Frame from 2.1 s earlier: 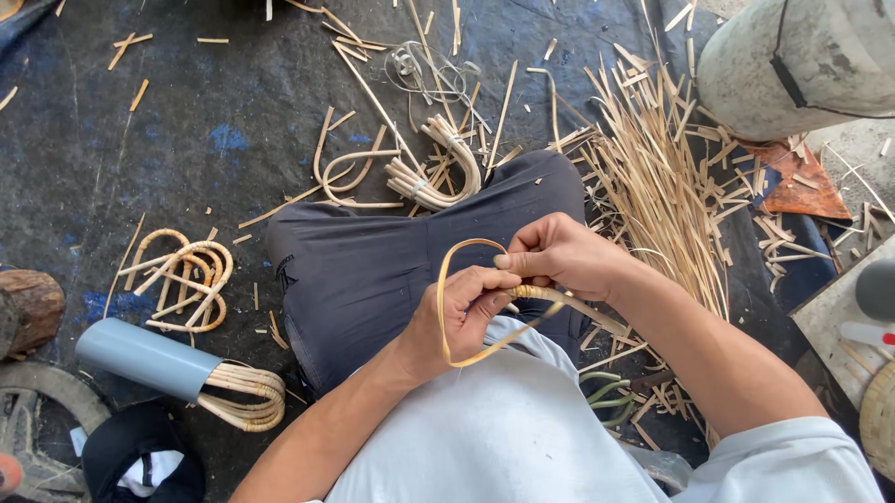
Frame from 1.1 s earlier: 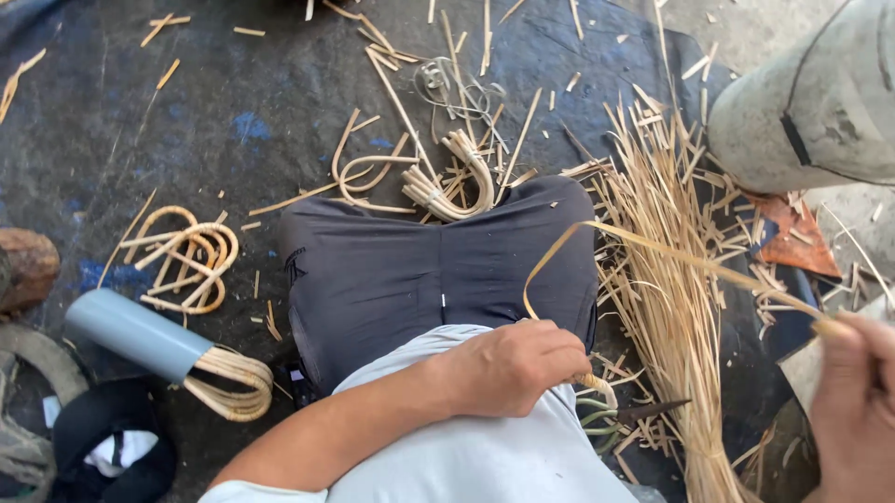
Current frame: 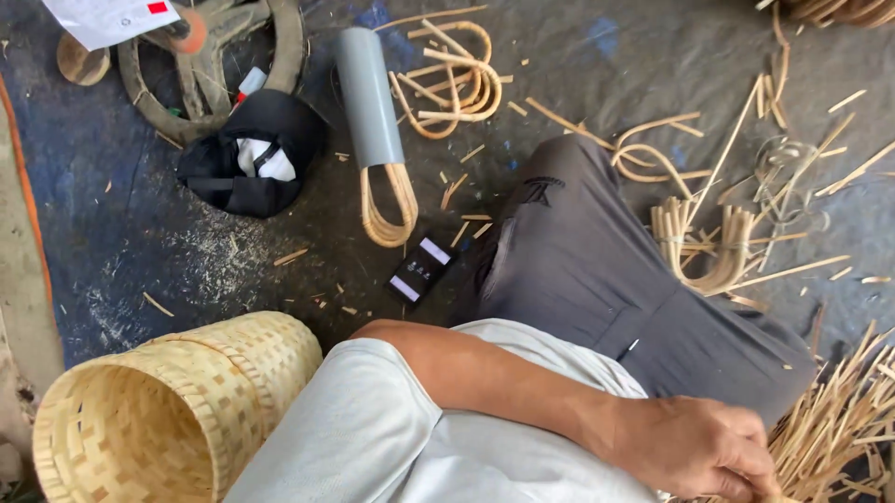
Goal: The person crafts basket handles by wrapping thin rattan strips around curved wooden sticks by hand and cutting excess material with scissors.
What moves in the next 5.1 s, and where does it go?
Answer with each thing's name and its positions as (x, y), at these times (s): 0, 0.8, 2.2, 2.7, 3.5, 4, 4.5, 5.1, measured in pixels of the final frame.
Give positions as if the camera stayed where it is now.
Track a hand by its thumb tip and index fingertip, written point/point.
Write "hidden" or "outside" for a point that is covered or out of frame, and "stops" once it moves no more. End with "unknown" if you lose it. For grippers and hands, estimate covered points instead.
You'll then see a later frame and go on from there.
curved rattan handle stick: (777, 469) outside outside (769, 481) (758, 447) (738, 439) (748, 471) (748, 432)
thin flat rattan strip: outside (758, 494) (749, 491) (764, 482) (725, 466) outside outside outside
left hand: outside/(761, 502) (431, 244)/(432, 239) (507, 211)/(500, 201) (760, 491)/(779, 467) (739, 441)/(753, 438) (733, 435)/(745, 437) (746, 459)/(750, 452) (736, 421)/(743, 418)
right hand: (739, 427)/(747, 414) (765, 445)/(766, 441) outside (744, 488)/(732, 485) (731, 491)/(720, 477) (756, 490)/(786, 482) (761, 439)/(749, 438) (748, 479)/(723, 465)

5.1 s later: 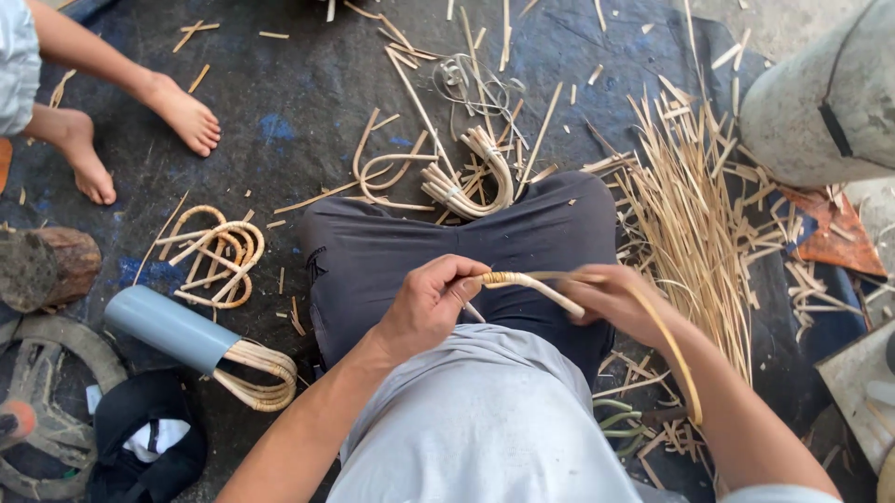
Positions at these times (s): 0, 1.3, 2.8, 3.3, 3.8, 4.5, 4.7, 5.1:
curved rattan handle stick: (495, 278) (490, 285) (482, 248) (481, 275) (511, 284) (484, 253) (484, 251) (480, 271)
thin flat rattan strip: (657, 321) (590, 341) (549, 341) (528, 332) (551, 216) (611, 264) (552, 280) (492, 302)
left hand: (479, 281)/(486, 272) (498, 294)/(504, 288) (468, 256)/(476, 249) (491, 280)/(497, 275) (494, 287)/(496, 272) (471, 260)/(481, 251) (470, 257)/(480, 249) (490, 273)/(497, 270)
right hand: (569, 287)/(560, 290) (502, 292)/(495, 273) (636, 261)/(635, 244) (486, 277)/(485, 260) (497, 255)/(506, 274) (663, 265)/(647, 262) (671, 248)/(679, 222) (490, 275)/(478, 265)

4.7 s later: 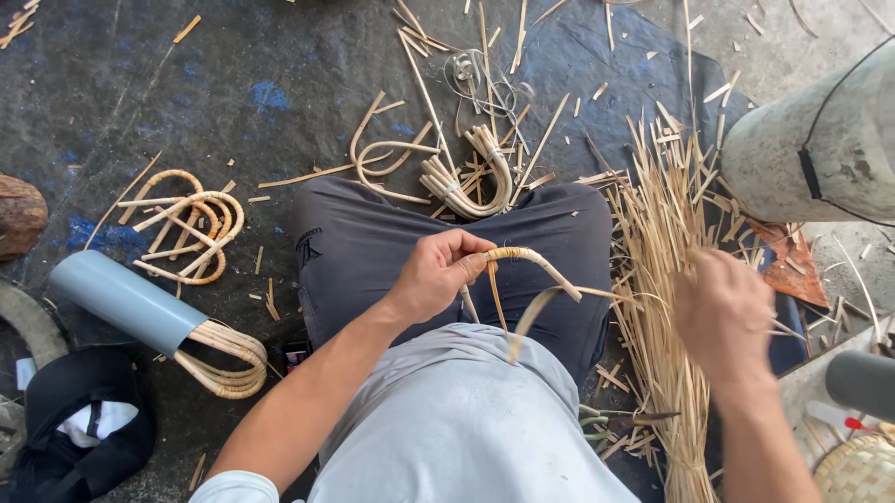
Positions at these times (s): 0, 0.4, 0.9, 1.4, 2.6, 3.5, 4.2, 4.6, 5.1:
curved rattan handle stick: (499, 253) (494, 272) (526, 283) (494, 246) (526, 279) (493, 247) (496, 263) (501, 260) (512, 278)
thin flat rattan strip: (559, 291) (511, 305) (517, 291) (579, 268) (497, 292) (581, 234) (482, 236) (492, 280) (517, 346)
left hand: (485, 257)/(495, 250) (504, 275)/(511, 273) (511, 286)/(519, 267) (480, 256)/(488, 249) (512, 283)/(506, 277) (477, 258)/(484, 251) (486, 266)/(493, 260) (488, 267)/(495, 259) (508, 285)/(505, 281)
right hand: (680, 275)/(693, 252) (512, 278)/(504, 266) (511, 252)/(518, 271) (607, 325)/(611, 300) (507, 250)/(512, 262) (644, 328)/(635, 305) (502, 299)/(490, 282) (500, 306)/(487, 295) (508, 261)/(514, 254)

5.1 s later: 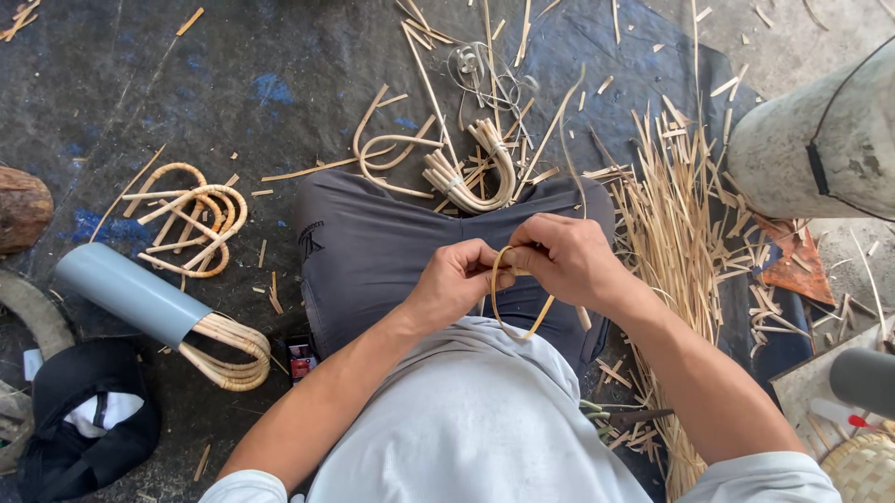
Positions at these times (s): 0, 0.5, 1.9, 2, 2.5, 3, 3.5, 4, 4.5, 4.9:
curved rattan handle stick: (515, 270) (533, 285) (479, 248) (476, 252) (482, 281) (502, 311) (483, 290) (431, 253) (393, 234) (379, 267)
thin flat rattan strip: (520, 337) (512, 379) (569, 252) (564, 271) (512, 279) (510, 340) (503, 325) (451, 280) (412, 252) (407, 275)
left hand: (510, 276)/(507, 272) (514, 288)/(520, 269) (463, 269)/(463, 262) (462, 271)/(460, 263) (470, 315)/(490, 297) (496, 324)/(491, 306) (463, 311)/(467, 285) (417, 277)/(418, 255) (377, 238)/(384, 232) (364, 272)/(373, 263)
right hand: (511, 253)/(518, 245) (521, 257)/(521, 272) (481, 288)/(484, 268) (485, 293)/(481, 280) (506, 335)/(485, 326) (522, 363)/(505, 329) (514, 325)/(494, 294) (460, 292)/(435, 261) (420, 258)/(404, 240) (417, 283)/(410, 277)

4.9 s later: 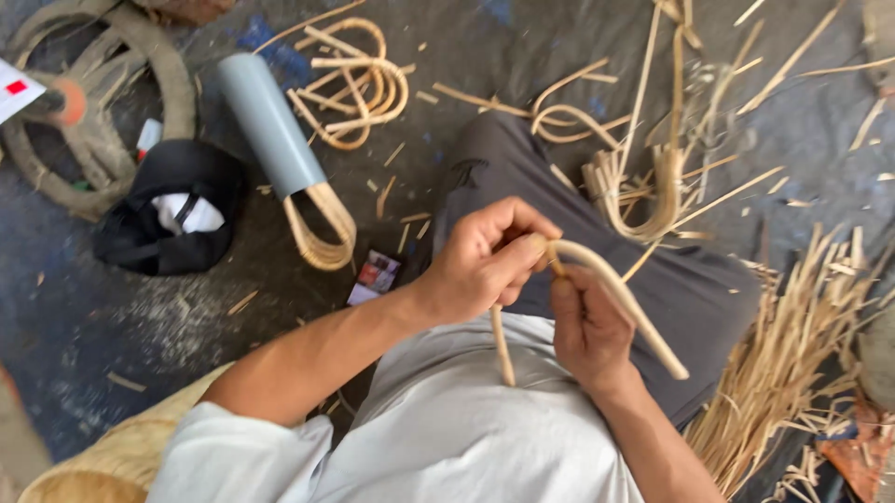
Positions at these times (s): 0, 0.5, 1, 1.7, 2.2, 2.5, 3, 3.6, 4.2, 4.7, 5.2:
curved rattan handle stick: (557, 247) (554, 261) (541, 245) (541, 257) (540, 250) (544, 259) (544, 258) (538, 256) (585, 248) (575, 232) (564, 241)
thin flat rattan strip: (558, 267) (568, 237) (538, 285) (557, 215) (536, 282) (559, 224) (536, 290) (567, 212) (568, 281) (564, 250) (564, 251)
left hand: (540, 243)/(552, 241) (548, 261)/(552, 259) (525, 245)/(534, 242) (532, 261)/(534, 254) (525, 246)/(537, 245) (536, 261)/(539, 260) (530, 252)/(542, 252) (530, 258)/(532, 254) (555, 263)/(575, 241) (553, 230)/(568, 219) (542, 232)/(561, 234)
right hand: (563, 280)/(560, 270) (572, 230)/(571, 219) (539, 309)/(521, 296) (571, 211)/(572, 198) (536, 314)/(530, 297) (571, 226)/(561, 202) (536, 342)/(540, 315) (589, 214)/(575, 191) (574, 306)/(551, 286) (570, 267)/(547, 258) (566, 263)/(548, 268)

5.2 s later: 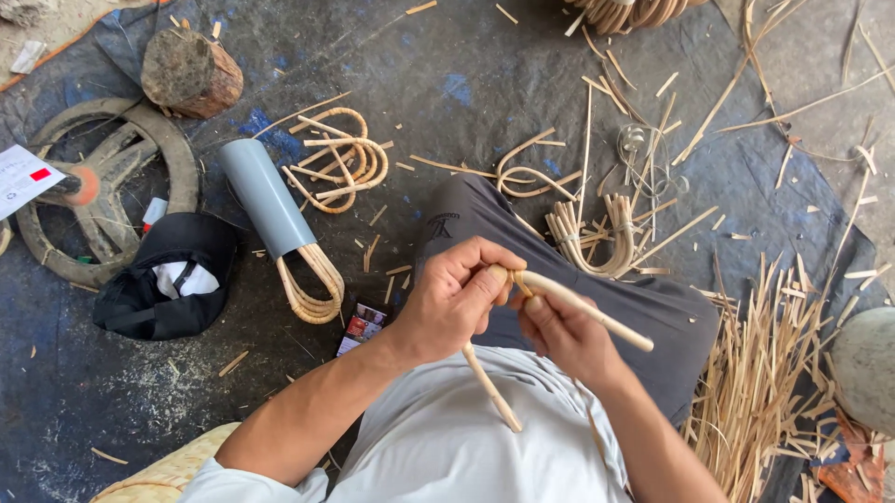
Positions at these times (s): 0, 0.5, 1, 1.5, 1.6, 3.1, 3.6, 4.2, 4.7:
curved rattan handle stick: (519, 277) (522, 278) (514, 287) (505, 276) (507, 282) (494, 275) (496, 274) (498, 279) (497, 283)
thin flat rattan strip: (526, 291) (524, 311) (520, 308) (516, 305) (523, 299) (503, 279) (502, 303) (498, 307) (502, 266)
left hand: (499, 271)/(516, 271) (509, 274)/(520, 273) (501, 284)/(513, 280) (493, 272)/(500, 272) (496, 276)/(500, 277) (486, 271)/(490, 267) (483, 267)/(492, 265) (488, 276)/(493, 270) (486, 282)/(490, 278)
right hand: (529, 300)/(515, 307) (524, 337)/(516, 326) (550, 300)/(542, 302) (522, 312)/(520, 326) (513, 279)/(507, 285) (511, 298)/(513, 288) (505, 319)/(493, 326) (503, 302)/(499, 319) (506, 260)/(504, 267)

